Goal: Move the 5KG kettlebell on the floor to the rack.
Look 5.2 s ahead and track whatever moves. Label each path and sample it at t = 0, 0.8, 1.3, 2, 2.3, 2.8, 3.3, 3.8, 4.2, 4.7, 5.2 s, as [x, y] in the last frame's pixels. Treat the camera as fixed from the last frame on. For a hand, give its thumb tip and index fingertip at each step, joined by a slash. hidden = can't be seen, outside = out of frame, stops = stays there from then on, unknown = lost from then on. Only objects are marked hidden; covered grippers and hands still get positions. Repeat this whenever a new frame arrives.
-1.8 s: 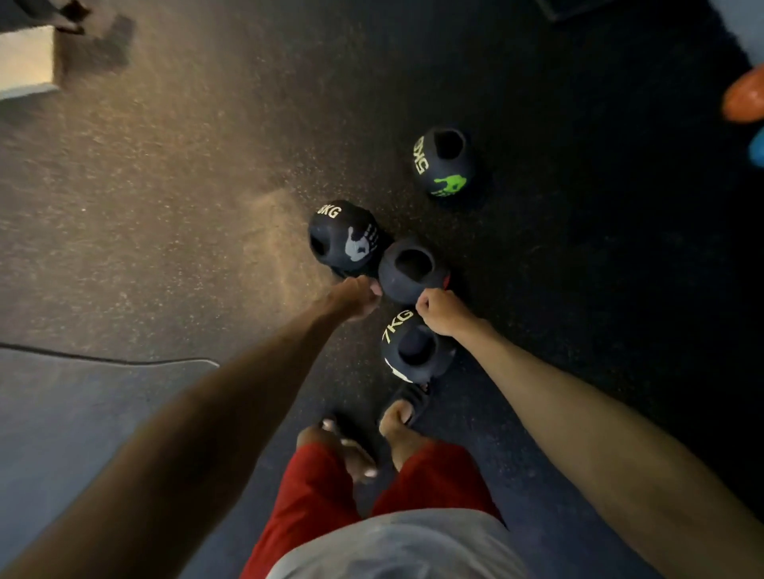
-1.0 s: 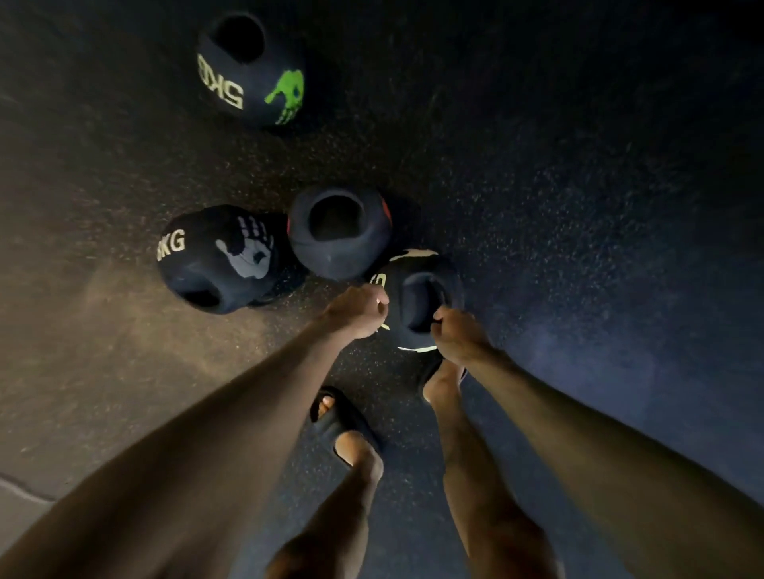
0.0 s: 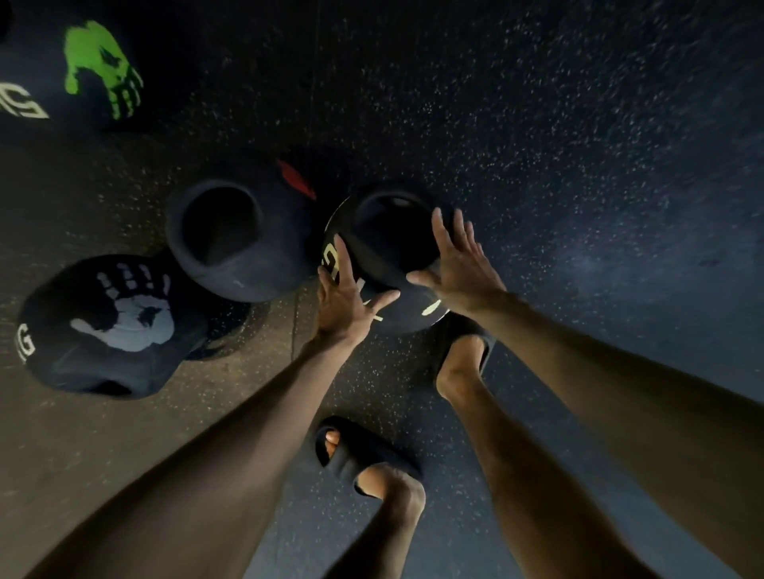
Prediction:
black 7KG handled ball with cream handprint: [389, 255] [422, 116] [419, 109] [399, 17] outside outside outside outside outside outside outside
left hand: [400, 291]/[337, 237] [432, 145]/[385, 91] [420, 120]/[382, 50] outside outside outside outside outside outside outside outside
right hand: [408, 270]/[446, 208] [478, 68]/[498, 59] [461, 43]/[489, 35] outside outside outside outside outside outside outside outside

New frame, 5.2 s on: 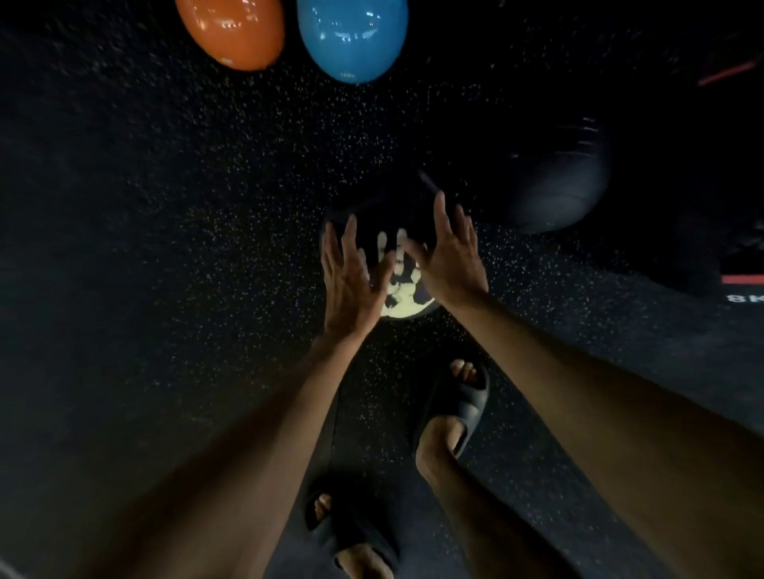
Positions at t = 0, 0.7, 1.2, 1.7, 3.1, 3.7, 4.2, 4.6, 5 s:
black 7KG handled ball with cream handprint: [398, 245] [412, 151] [411, 179] stops
left hand: [397, 253]/[354, 219] [421, 139]/[393, 96] [352, 239]/[344, 230] outside outside outside outside outside outside
right hand: [405, 232]/[445, 192] [445, 147]/[479, 108] [403, 204]/[405, 205] outside unknown

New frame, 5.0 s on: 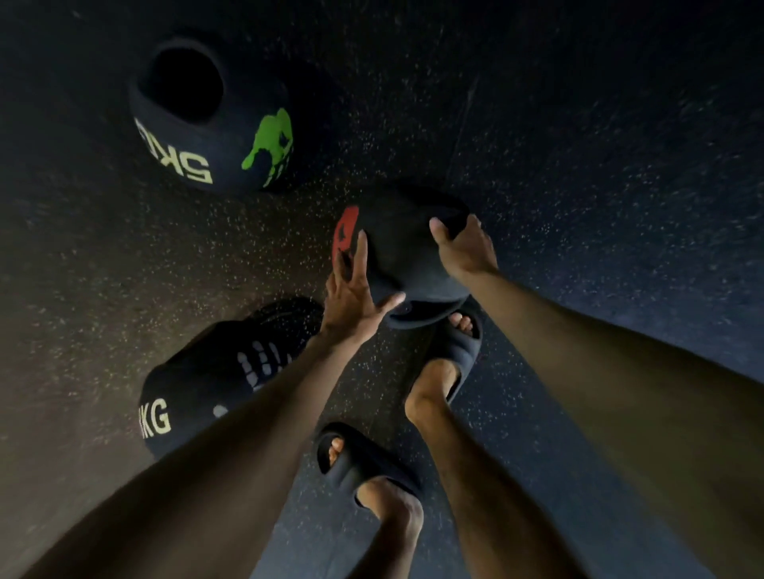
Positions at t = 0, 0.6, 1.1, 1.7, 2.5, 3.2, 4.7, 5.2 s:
black handled ball with red handprint: [403, 254] [401, 182] [383, 174] [396, 109] [379, 15] outside outside outside
left hand: [408, 294]/[360, 233] [427, 174]/[377, 122] [426, 122]/[354, 82] [404, 15]/outside outside outside outside outside
right hand: [433, 218]/[473, 213] [429, 134]/[450, 103] [430, 104]/[434, 82] [407, 16]/outside outside outside outside outside

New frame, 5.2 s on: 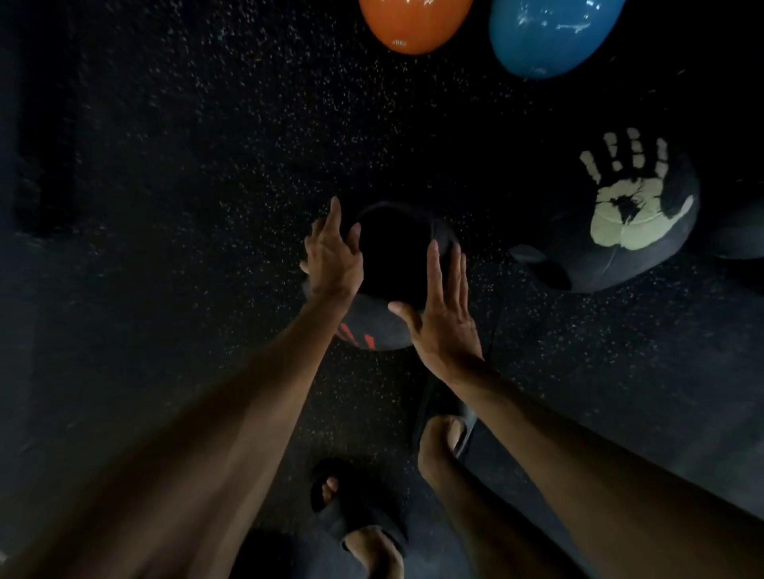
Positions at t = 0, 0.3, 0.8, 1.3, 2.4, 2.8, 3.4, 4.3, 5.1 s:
black handled ball with red handprint: [384, 275] [395, 251] [419, 177] [426, 162] [440, 171] [440, 171] hidden hidden hidden
left hand: [355, 224]/[331, 200] [395, 213]/[355, 185] [444, 156]/[398, 126] [408, 189]/[390, 153] outside outside outside outside outside
right hand: [389, 300]/[438, 242] [442, 230]/[478, 204] [465, 159]/[507, 132] [466, 176]/[473, 163] outside outside outside outside outside

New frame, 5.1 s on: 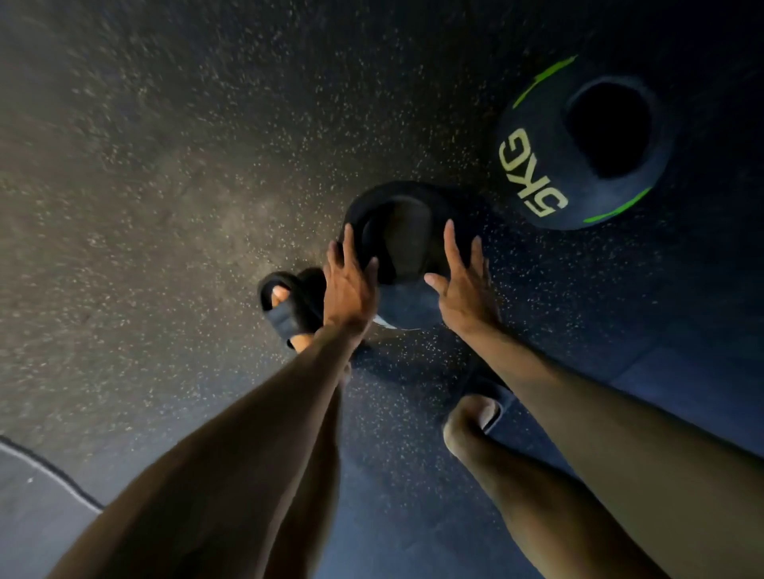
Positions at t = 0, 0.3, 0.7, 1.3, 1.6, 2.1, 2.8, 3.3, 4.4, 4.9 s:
black 8KG handled ball with gray handprint: [408, 255] [403, 220] [404, 172] [438, 82] [457, 51] outside outside outside outside outside
left hand: [378, 259]/[351, 229] [404, 236]/[364, 180] [400, 82]/[381, 91] [440, 7]/outside outside outside outside outside outside outside
right hand: [427, 269]/[451, 219] [426, 169]/[446, 149] [389, 142]/[442, 114] outside outside outside outside outside outside outside

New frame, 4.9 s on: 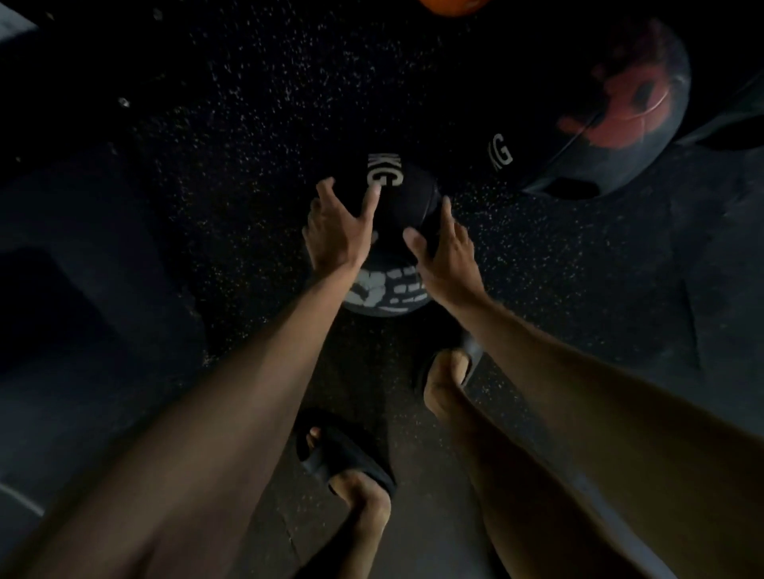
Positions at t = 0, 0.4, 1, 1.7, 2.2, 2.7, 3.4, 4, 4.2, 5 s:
black 8KG handled ball with gray handprint: [382, 235] [411, 188] [417, 160] [399, 177] [399, 177] hidden hidden hidden hidden hidden
black 5KG handled ball with green handprint: outside outside outside outside outside outside outside outside outside [383, 546]
left hand: [374, 184]/[331, 180] [418, 167]/[371, 137] [415, 156]/[394, 111] [504, 486]/[494, 452] outside outside outside outside/[414, 558] outside/[413, 556] [377, 571]/[329, 526]
right hand: [409, 229]/[447, 200] [436, 178]/[470, 143] [472, 154]/[480, 147] [575, 507]/[562, 495] outside outside outside outside outside outside/[395, 565]

